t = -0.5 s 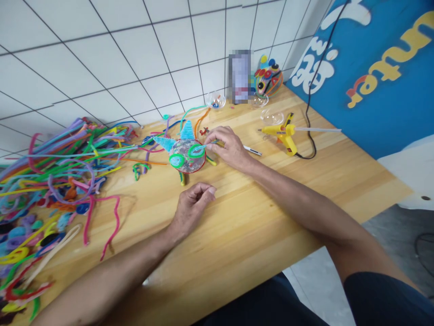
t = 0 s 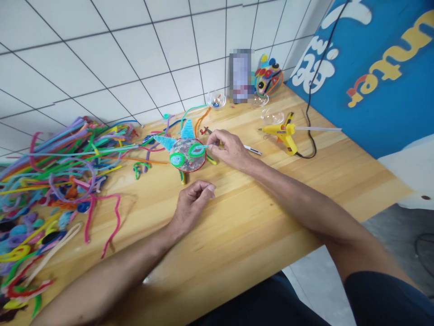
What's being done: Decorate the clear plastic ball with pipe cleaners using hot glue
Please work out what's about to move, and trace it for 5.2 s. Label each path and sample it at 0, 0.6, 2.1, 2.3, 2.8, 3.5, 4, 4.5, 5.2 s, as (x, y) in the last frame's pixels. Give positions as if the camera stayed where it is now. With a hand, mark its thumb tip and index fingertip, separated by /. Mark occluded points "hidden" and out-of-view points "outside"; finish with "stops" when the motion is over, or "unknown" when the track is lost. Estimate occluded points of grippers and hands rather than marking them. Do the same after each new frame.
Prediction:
red and yellow handled scissors: hidden (221, 142) (221, 142) (221, 142) (214, 139) (230, 199) (224, 199) (226, 202) (225, 203)
light blue pipe cleaner: hidden hidden (217, 170) (217, 168) (216, 166) (210, 163) (210, 163) (214, 166) (216, 167)
left hand: (214, 186)/(212, 195) (213, 187)/(212, 192) (212, 187)/(211, 188) (213, 187)/(211, 188) (210, 185)/(211, 186) (208, 182)/(207, 183) (207, 181)/(208, 182) (209, 185)/(210, 186) (211, 187)/(210, 189)
right hand: (210, 147)/(209, 148) (217, 182)/(216, 187) (267, 172)/(261, 170) (250, 155)/(248, 153) (221, 141)/(225, 136) (230, 210)/(229, 186) (223, 205)/(228, 186) (216, 211)/(229, 196) (215, 209)/(229, 196)

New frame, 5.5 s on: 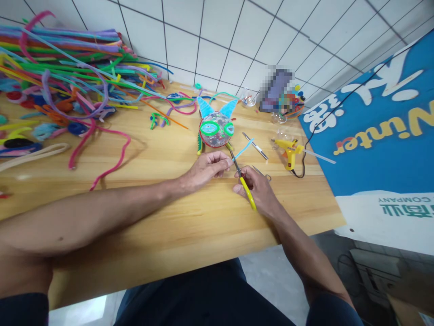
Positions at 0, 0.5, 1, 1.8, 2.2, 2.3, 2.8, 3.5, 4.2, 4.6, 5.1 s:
red and yellow handled scissors: (243, 181) (243, 181) (243, 181) (260, 135) stops
left hand: (235, 164)/(228, 168) (235, 164)/(228, 168) (236, 165)/(228, 169) (234, 163)/(228, 165) (234, 158)/(227, 160) (234, 158)/(227, 159) (234, 161)/(227, 162) (232, 161)/(226, 163) (226, 151)/(216, 156) (227, 159)/(218, 163) (228, 163)/(223, 165)
right hand: (227, 185)/(237, 180) (227, 186)/(237, 181) (227, 184)/(238, 183) (258, 139)/(258, 136) (243, 151)/(243, 147) (234, 162)/(236, 160) (236, 164)/(236, 170) (235, 158)/(238, 161) (240, 150)/(238, 152) (234, 157)/(235, 156) (233, 158)/(235, 161)

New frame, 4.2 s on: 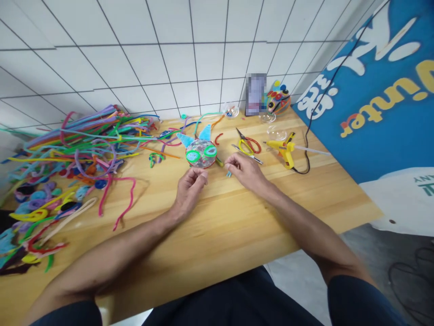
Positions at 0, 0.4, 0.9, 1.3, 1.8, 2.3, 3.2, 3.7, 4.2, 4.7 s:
short light blue pipe cleaner piece: (229, 174) (228, 174) (223, 179) (214, 177) (218, 179) (216, 176) (214, 174) (215, 148) stops
left hand: (209, 173)/(205, 178) (214, 178)/(209, 183) (216, 182)/(215, 183) (219, 179)/(214, 182) (217, 177)/(215, 179) (215, 178)/(213, 180) (215, 176)/(211, 178) (205, 158)/(199, 145) (207, 153)/(204, 147) (207, 151)/(202, 148)
right hand: (228, 165)/(227, 167) (229, 170)/(230, 168) (225, 174)/(227, 176) (218, 178)/(221, 175) (217, 182)/(222, 177) (217, 180)/(220, 179) (216, 174)/(218, 174) (216, 148)/(218, 149) (212, 150)/(215, 152) (215, 147)/(218, 149)

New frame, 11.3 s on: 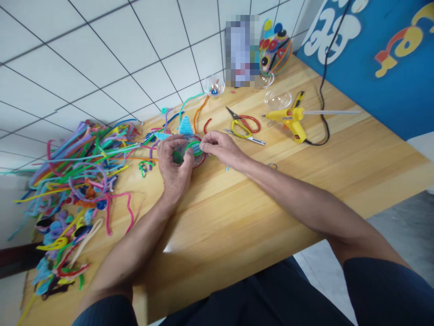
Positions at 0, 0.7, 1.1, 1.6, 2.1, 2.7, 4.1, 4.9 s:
yellow hot glue gun: (289, 117) (289, 117) (289, 117) (289, 117) (289, 117) (289, 110) (226, 167) (225, 163)
short light blue pipe cleaner piece: (198, 147) (197, 145) (198, 147) (210, 216) stops
left hand: (191, 149)/(187, 144) (191, 149)/(186, 145) (191, 150)/(187, 144) (199, 162)/(189, 141) (199, 166)/(185, 142) (203, 166)/(184, 145) stops
right hand: (199, 146)/(202, 146) (198, 144)/(204, 142) (199, 145)/(203, 146) (220, 174)/(219, 177) (291, 137)/(302, 129) (283, 122)/(284, 119) (233, 168)/(232, 167) (231, 166)/(234, 165)

